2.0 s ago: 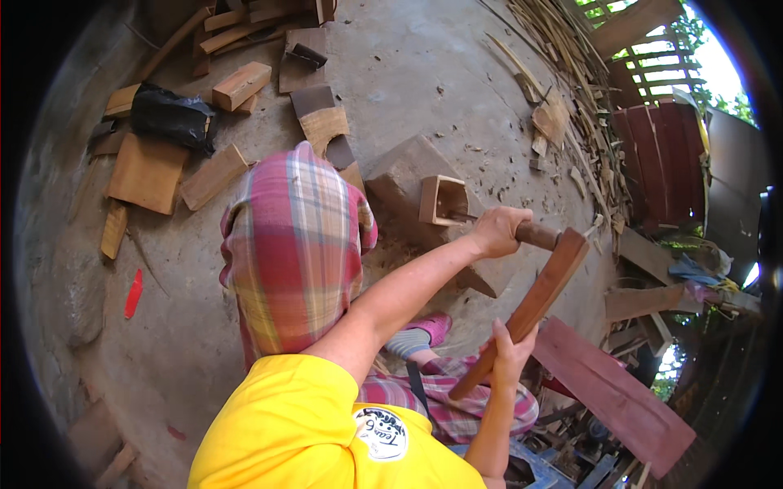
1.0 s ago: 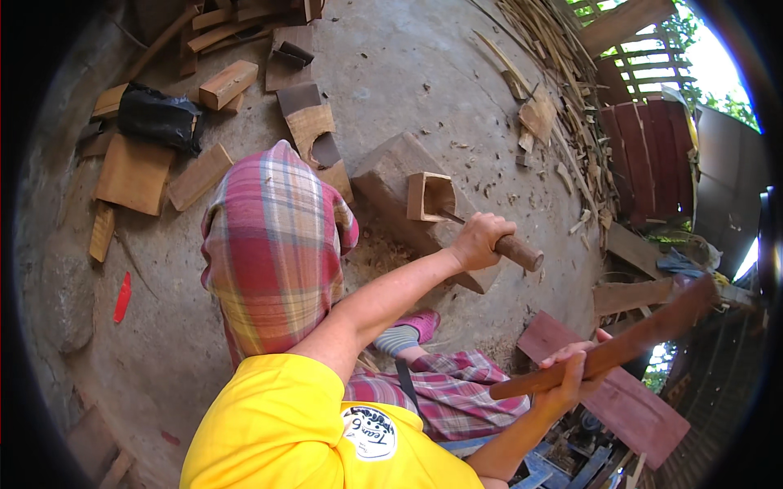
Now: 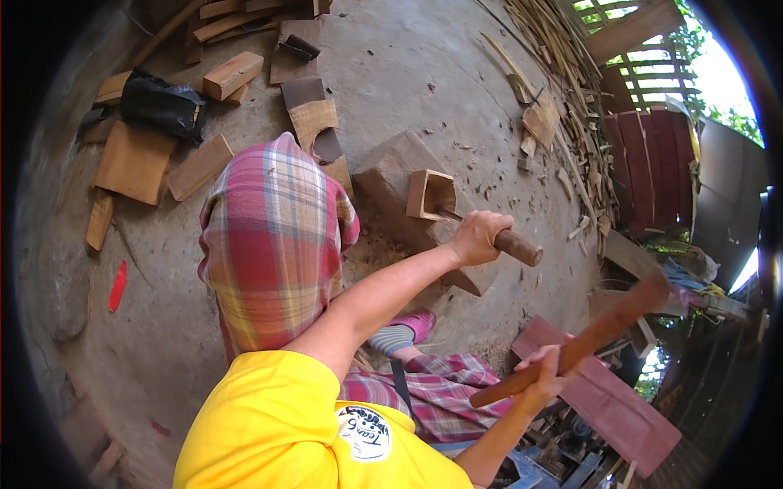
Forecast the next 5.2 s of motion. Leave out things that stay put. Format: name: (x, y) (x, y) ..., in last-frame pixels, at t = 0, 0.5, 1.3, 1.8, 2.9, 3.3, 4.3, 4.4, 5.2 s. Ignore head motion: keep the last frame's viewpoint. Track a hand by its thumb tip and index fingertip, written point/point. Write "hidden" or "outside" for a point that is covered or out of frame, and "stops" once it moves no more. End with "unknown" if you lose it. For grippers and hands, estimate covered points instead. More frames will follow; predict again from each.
wooden-handled chisel: (507, 241) (500, 247) (504, 220) (502, 218) (495, 222) (493, 242) (461, 186) (482, 183) (416, 204)
long wooden mallet stick: (577, 346) (503, 327) (521, 305) (528, 293) (511, 305) (522, 302) (409, 254) stops
small hollow wooden box: (431, 196) (431, 196) (431, 196) (431, 196) (431, 196) (431, 196) (469, 234) (478, 244) (459, 208)
left hand: (500, 241)/(502, 233) (496, 247)/(500, 238) (499, 215)/(500, 209) (497, 212)/(498, 207) (491, 219)/(492, 215) (491, 241)/(495, 232) (480, 199)/(467, 194) (494, 200)/(481, 194) (408, 212)/(427, 198)
right hand: (552, 345)/(571, 335) (481, 333)/(497, 325) (512, 313)/(540, 303) (500, 311)/(522, 300) (483, 316)/(509, 302) (504, 310)/(513, 306) (384, 269)/(397, 270) (386, 269)/(399, 271) (390, 272)/(404, 274)

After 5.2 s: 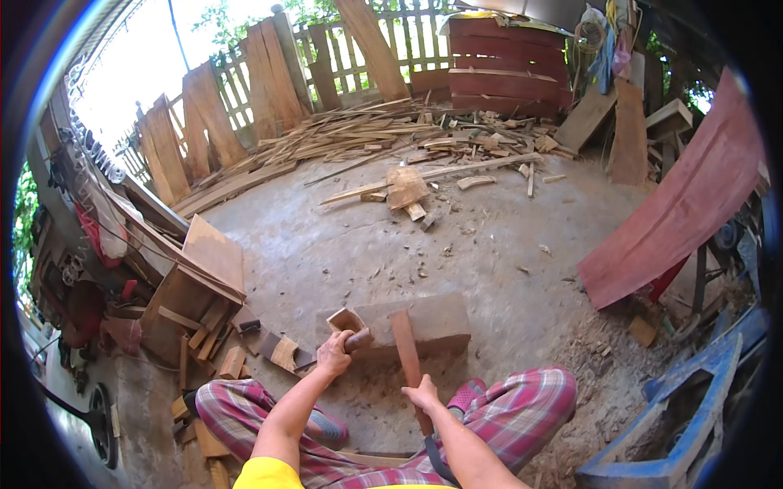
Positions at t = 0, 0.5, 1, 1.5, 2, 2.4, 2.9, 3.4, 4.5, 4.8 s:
wooden-handled chisel: (352, 342) (370, 314) (360, 320) (346, 329) (342, 335) (321, 308) (336, 311) (355, 315) (353, 305) (364, 314)
long wooden mallet stick: (411, 367) (420, 360) (423, 365) (421, 364) (424, 361) (434, 327) (423, 337) (397, 345) (396, 328) (385, 351)
small hollow wooden box: (345, 324) (374, 341) (370, 338) (363, 334) stops
left hand: (354, 351)/(353, 333) (377, 329)/(369, 319) (367, 328)/(358, 315) (357, 333)/(342, 328) (355, 331)/(336, 333) (338, 302)/(330, 307) (355, 303)/(348, 309) (373, 312)/(365, 315) (371, 307)/(365, 306) (381, 316)/(378, 311)
right hand: (402, 389)/(421, 380) (415, 382)/(432, 374) (415, 385)/(429, 380) (412, 382)/(426, 376) (415, 378)/(432, 371) (418, 349)/(433, 347) (404, 357)/(421, 352) (390, 367)/(408, 349) (381, 371)/(402, 352) (376, 379)/(396, 361)

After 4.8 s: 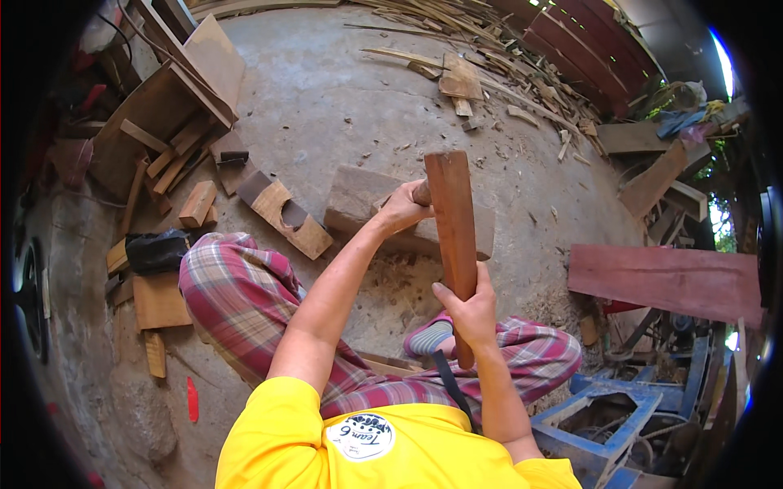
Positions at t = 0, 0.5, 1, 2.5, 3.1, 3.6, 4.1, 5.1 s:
wooden-handled chisel: (421, 194) (425, 197) (423, 192) (454, 205) (462, 206) (457, 203) (442, 204) (449, 204)
long wooden mallet stick: (459, 254) (535, 250) (482, 252) (481, 253) (523, 254) (529, 256) (536, 252) (524, 262)
left hand: (441, 206)/(439, 199) (445, 210)/(432, 205) (445, 201)/(435, 191) (453, 206)/(448, 199) (459, 206)/(455, 198) (453, 205)/(450, 199) (446, 205)/(442, 197) (452, 201)/(445, 196)
right hand: (439, 283)/(464, 269) (474, 281)/(508, 266) (449, 280)/(478, 265) (457, 285)/(484, 260) (492, 290)/(515, 265) (495, 293)/(535, 270) (493, 289)/(521, 272) (482, 297)/(514, 281)

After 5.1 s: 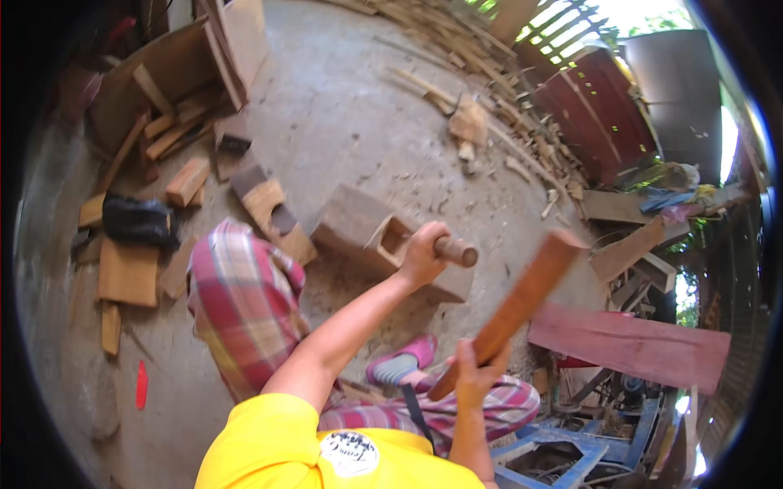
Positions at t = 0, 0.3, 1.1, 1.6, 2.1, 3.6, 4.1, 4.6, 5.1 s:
wooden-handled chisel: (445, 247) (444, 253) (448, 246) (453, 263) (443, 263) (441, 246) (433, 238) (458, 261) (460, 269)
long wooden mallet stick: (509, 315) (479, 314) (470, 311) (542, 333) (519, 325) (504, 326) (471, 315) (519, 334) (474, 338)
left hand: (448, 245)/(444, 239) (444, 255)/(443, 247) (450, 252)/(445, 243) (449, 265)/(449, 256) (443, 266)/(443, 256) (452, 248)/(442, 241) (448, 242)/(439, 237) (459, 262)/(454, 255) (456, 271)/(456, 262)
right hand: (467, 342)/(495, 331) (452, 331)/(484, 316) (443, 327)/(470, 308) (501, 348)/(534, 325) (474, 336)/(513, 324) (462, 337)/(496, 317) (440, 330)/(463, 316) (488, 336)/(516, 332) (453, 344)/(480, 332)

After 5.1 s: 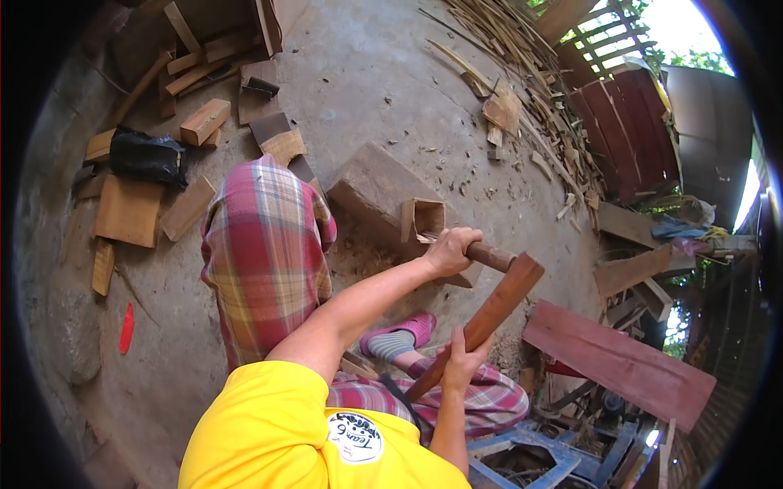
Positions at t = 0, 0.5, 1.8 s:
wooden-handled chisel: (477, 252) (474, 244) (429, 209)
long wooden mallet stick: (481, 325) (489, 316) (469, 260)
left hand: (473, 254)/(475, 244) (476, 250)/(474, 240) (451, 211)/(441, 209)
right hand: (459, 328)/(487, 320) (471, 326)/(505, 318) (467, 251)/(485, 244)

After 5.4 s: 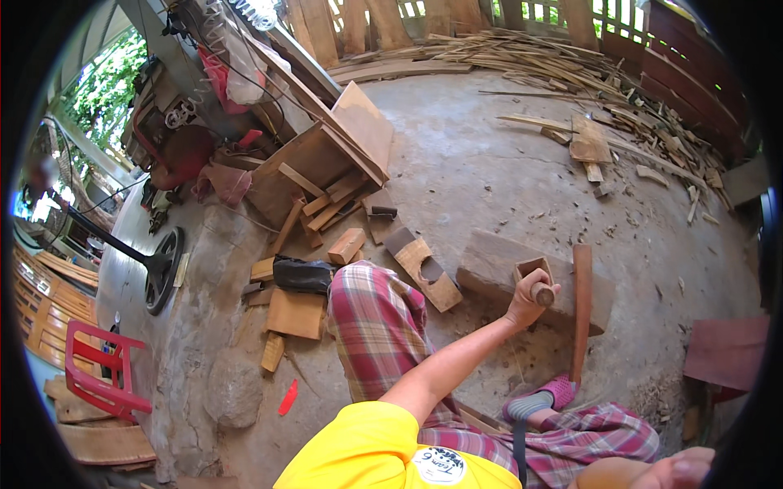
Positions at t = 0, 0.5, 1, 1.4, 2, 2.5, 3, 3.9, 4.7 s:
wooden-handled chisel: (540, 292) (541, 293) (521, 276) (529, 273) (564, 286) (577, 291) (575, 274) stops
long wooden mallet stick: (581, 312) (581, 312) (581, 312) (581, 312) (640, 313) (616, 339) (647, 339) (592, 348) (624, 343)
left hand: (559, 288)/(547, 287) (559, 289)/(547, 287) (546, 270)/(536, 272) (547, 267)/(537, 272) (575, 277)/(561, 275) (584, 284)/(573, 282) (576, 270)/(569, 266) (574, 282)/(569, 272) (573, 280)/(568, 271)

